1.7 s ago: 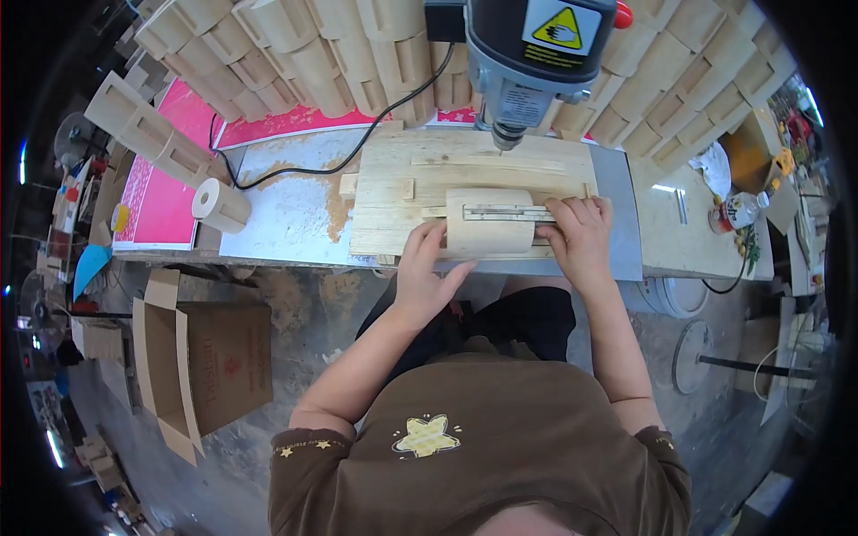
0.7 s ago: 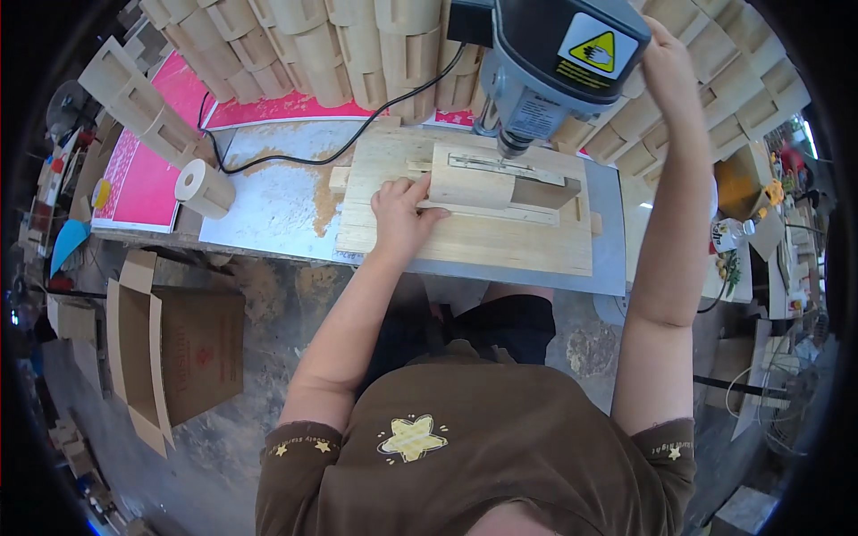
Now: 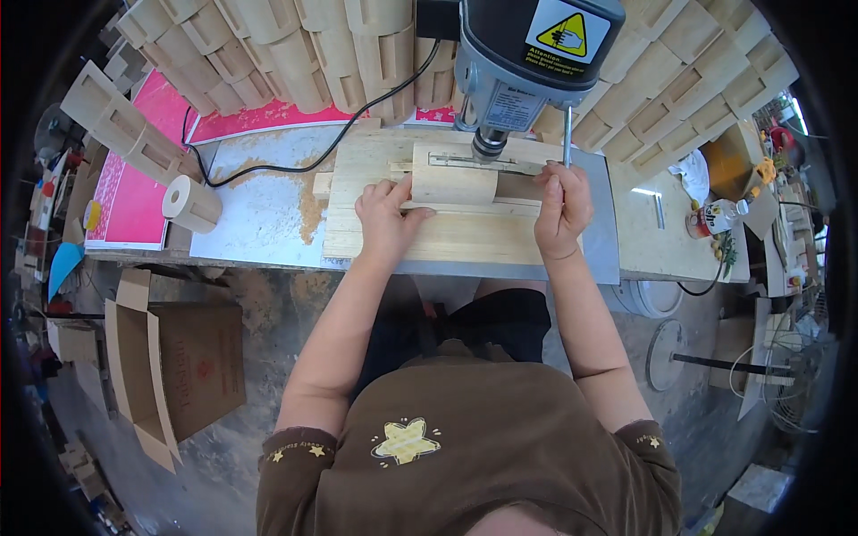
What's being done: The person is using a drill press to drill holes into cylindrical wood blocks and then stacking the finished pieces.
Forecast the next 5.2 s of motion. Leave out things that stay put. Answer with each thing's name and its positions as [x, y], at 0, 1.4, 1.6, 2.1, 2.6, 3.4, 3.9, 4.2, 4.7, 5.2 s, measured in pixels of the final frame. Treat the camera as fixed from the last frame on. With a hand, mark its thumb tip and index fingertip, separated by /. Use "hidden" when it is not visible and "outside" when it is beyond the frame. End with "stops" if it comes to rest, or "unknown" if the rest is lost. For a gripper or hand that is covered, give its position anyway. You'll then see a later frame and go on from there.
grooved cylindrical wood block: [454, 174] [475, 177] [486, 175] [486, 177] [303, 215] [163, 182] [163, 188] [154, 187] stops
wooden drilling jig: [507, 188] [522, 190] [536, 188] [537, 189] [485, 235] [453, 269] [455, 273] stops
drill press lever with red knob: [564, 181] [556, 180] [626, 145] [616, 21] stops
left hand: [427, 214]/[413, 179] [449, 214]/[438, 181] [455, 215]/[443, 178] [461, 210]/[445, 178] [285, 222]/[279, 204] [169, 179]/[148, 175] [167, 183]/[151, 180] [160, 162]/[131, 159] outside/[155, 9] outside/[148, 23]
right hand: [549, 175]/[546, 166] [541, 173]/[540, 173] [611, 117]/[606, 123] [555, 153]/[551, 136] [541, 232]/[545, 213] [515, 261]/[515, 240] [512, 268]/[514, 245] [507, 266]/[509, 244] [510, 278]/[510, 252] [507, 278]/[507, 252]

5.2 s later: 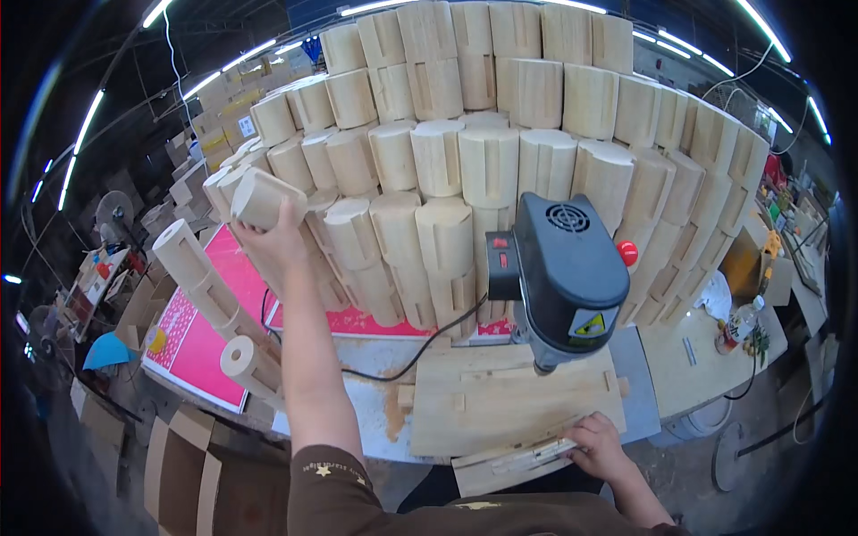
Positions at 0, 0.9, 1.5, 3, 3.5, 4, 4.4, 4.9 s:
grooved cylindrical wood block: [268, 202] [470, 421] [519, 430] [510, 382] [508, 384] [509, 383] [532, 382] [534, 381]
wooden drilling jig: [520, 464] [540, 421] [550, 419] [551, 384] [549, 385] [552, 384] [572, 380] [573, 381]
drill press lever with red knob: [626, 253] [626, 253] [626, 253] [626, 253] [641, 343] [599, 384] [628, 243] [625, 368]
left hand: [284, 204]/[241, 210] [448, 433]/[477, 394] [498, 454]/[515, 403] [489, 417]/[482, 395] [488, 414]/[484, 394] [486, 412]/[484, 393] [507, 412]/[500, 393] [511, 411]/[506, 393]
right hand: [564, 456]/[562, 437] [577, 408]/[580, 389] [556, 418]/[562, 395] [634, 274]/[632, 258] [624, 328]/[625, 330] [585, 378]/[584, 370] [615, 237]/[618, 245] [613, 354]/[613, 364]

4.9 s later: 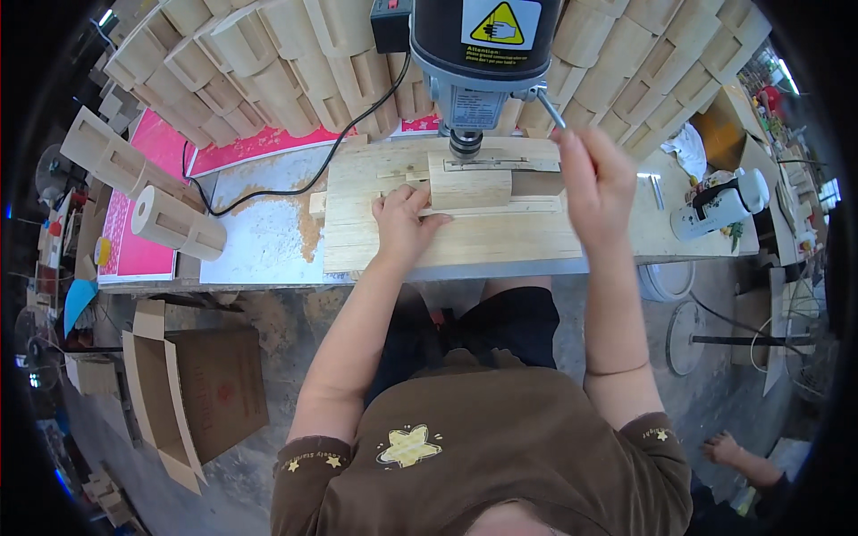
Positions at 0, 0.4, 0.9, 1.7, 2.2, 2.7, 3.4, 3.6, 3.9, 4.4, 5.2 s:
grooved cylindrical wood block: [469, 181] [471, 182] [472, 179] [323, 261] [382, 264] [430, 252] [467, 176] [445, 178] [444, 178] [443, 177] [466, 175]
wooden drilling jig: [519, 186] [518, 189] [524, 187] [474, 262] [468, 260] [487, 254] [514, 183] [493, 186] [495, 186] [496, 186] [517, 185]
drill press lever with red knob: [581, 151] [545, 178] [580, 10] [586, 5] [586, 5] [586, 5] [586, 5] [586, 5] [586, 5] [610, 119] [609, 20]
left hand: [445, 218]/[437, 195] [446, 219]/[436, 195] [449, 219]/[438, 191] [303, 261]/[301, 267] [352, 251]/[352, 273] [401, 242]/[399, 263] [452, 231]/[421, 181] [429, 222]/[405, 177] [425, 224]/[407, 182] [425, 223]/[409, 185] [441, 218]/[427, 186]
right hand: [562, 130]/[564, 147] [531, 168]/[530, 168] outside/[555, 3] [525, 245]/[530, 222] [514, 244]/[519, 222] [513, 246]/[517, 222] [520, 183]/[524, 156] [502, 181]/[506, 155] [581, 55]/[593, 28] [580, 93]/[583, 105] [577, 4]/[582, 17]

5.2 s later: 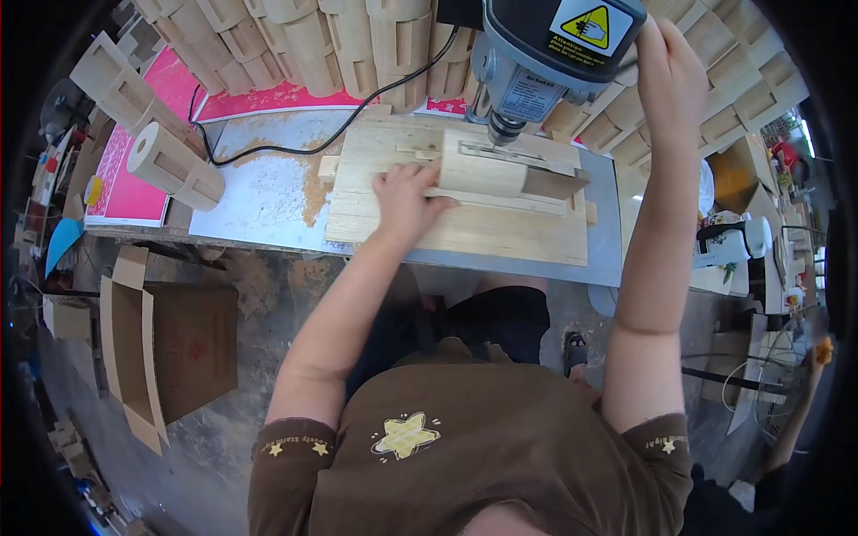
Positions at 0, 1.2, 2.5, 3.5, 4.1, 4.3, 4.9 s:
grooved cylindrical wood block: [483, 165] [488, 166] [378, 232] [205, 195] [381, 241] [408, 246] [481, 211]
wooden drilling jig: [531, 184] [535, 184] [474, 237] [450, 276] [498, 247] [501, 250] [528, 228]
drill press lever with red knob: [657, 47] [656, 81] hidden hidden hidden hidden [640, 31]
left hand: [450, 203]/[441, 169] [459, 205]/[451, 166] [349, 212]/[347, 231] [179, 227]/[174, 221] [352, 243]/[343, 246] [386, 235]/[371, 253] [464, 202]/[446, 208]
right hand: [635, 25]/[634, 38] [634, 56]/[634, 55] [530, 233]/[535, 210] [517, 294]/[510, 283] [557, 267]/[556, 245] [545, 257]/[544, 233] [544, 225]/[547, 201]

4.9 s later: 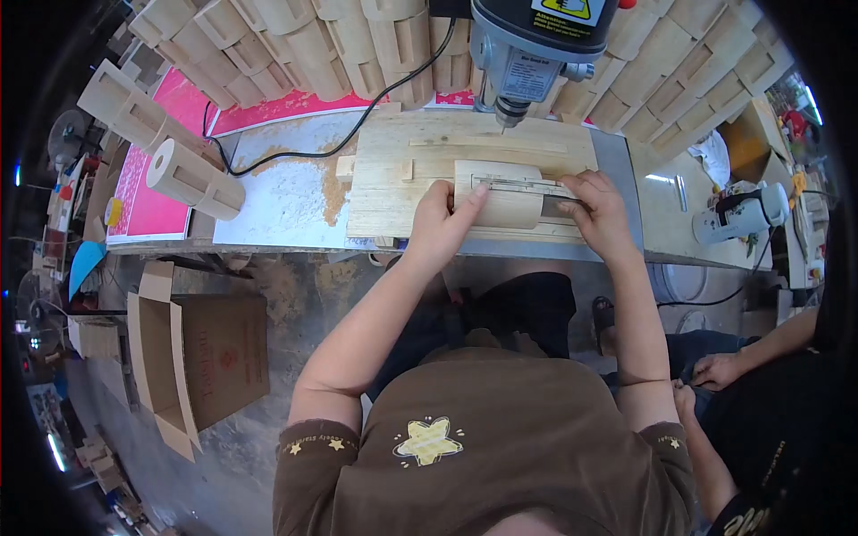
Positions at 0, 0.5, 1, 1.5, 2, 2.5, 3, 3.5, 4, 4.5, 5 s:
grooved cylindrical wood block: [499, 196] [505, 190] [477, 156] [468, 157] [469, 161] [472, 157] [497, 150] [498, 160] [467, 155] [468, 153] [400, 184]
wooden drilling jig: [547, 210] [554, 201] [526, 164] [523, 165] [522, 170] [525, 163] [546, 155] [546, 169] [511, 159] [521, 159] [494, 195]
drill press lever with red knob: [626, 3] [626, 3] [626, 3] [626, 6] [588, 163] [620, 5] [641, 57] [585, 162] [603, 23] outside outside
left hand: [480, 187]/[464, 197] [476, 229]/[458, 186] [452, 196]/[438, 158] [449, 196]/[439, 166] [447, 198]/[437, 171] [452, 197]/[434, 180] [471, 195]/[456, 173] [476, 197]/[466, 163] [455, 191]/[447, 172] [457, 186]/[450, 165] [374, 210]/[365, 195]
right hand: [562, 206]/[563, 181] [565, 200]/[574, 171] [540, 161]/[551, 129] outside [571, 151]/[571, 146] outside/[597, 9] [629, 33]/[626, 39] [567, 151]/[567, 144] [582, 1]/[591, 27] [545, 133]/[550, 100] [533, 198]/[541, 182]

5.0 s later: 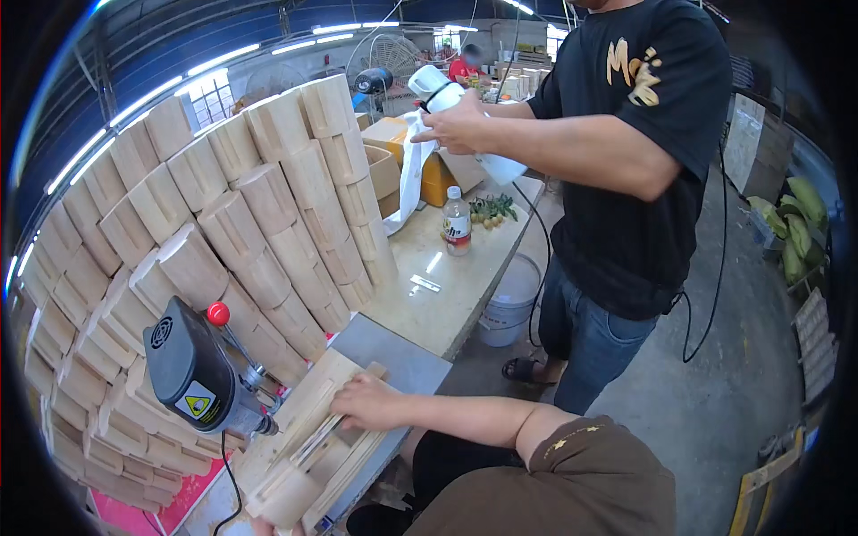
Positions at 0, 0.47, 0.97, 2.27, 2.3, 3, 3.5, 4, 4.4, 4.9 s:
grooved cylindrical wood block: [283, 494] outside [270, 526] hidden hidden hidden hidden hidden hidden hidden
grooved cylindrical wood block: hidden hidden [124, 427] [124, 427] [124, 427] [124, 427] [124, 427] [124, 435] [211, 503] [312, 501]
wooden drilling jig: [328, 452] [357, 470] [340, 466] [355, 457] [355, 456] [351, 460] [351, 461] [350, 462] [349, 459] [348, 452]
left hand: [289, 518]/[276, 515] outside outside/[252, 535] unknown
right hand: [347, 428]/[340, 415] [371, 445]/[362, 436] [361, 424]/[350, 413] [375, 421]/[365, 409] [375, 422]/[364, 409] [373, 427]/[361, 414] [378, 430]/[364, 416] [376, 432]/[363, 419] [370, 425]/[356, 412] [357, 422]/[345, 411]

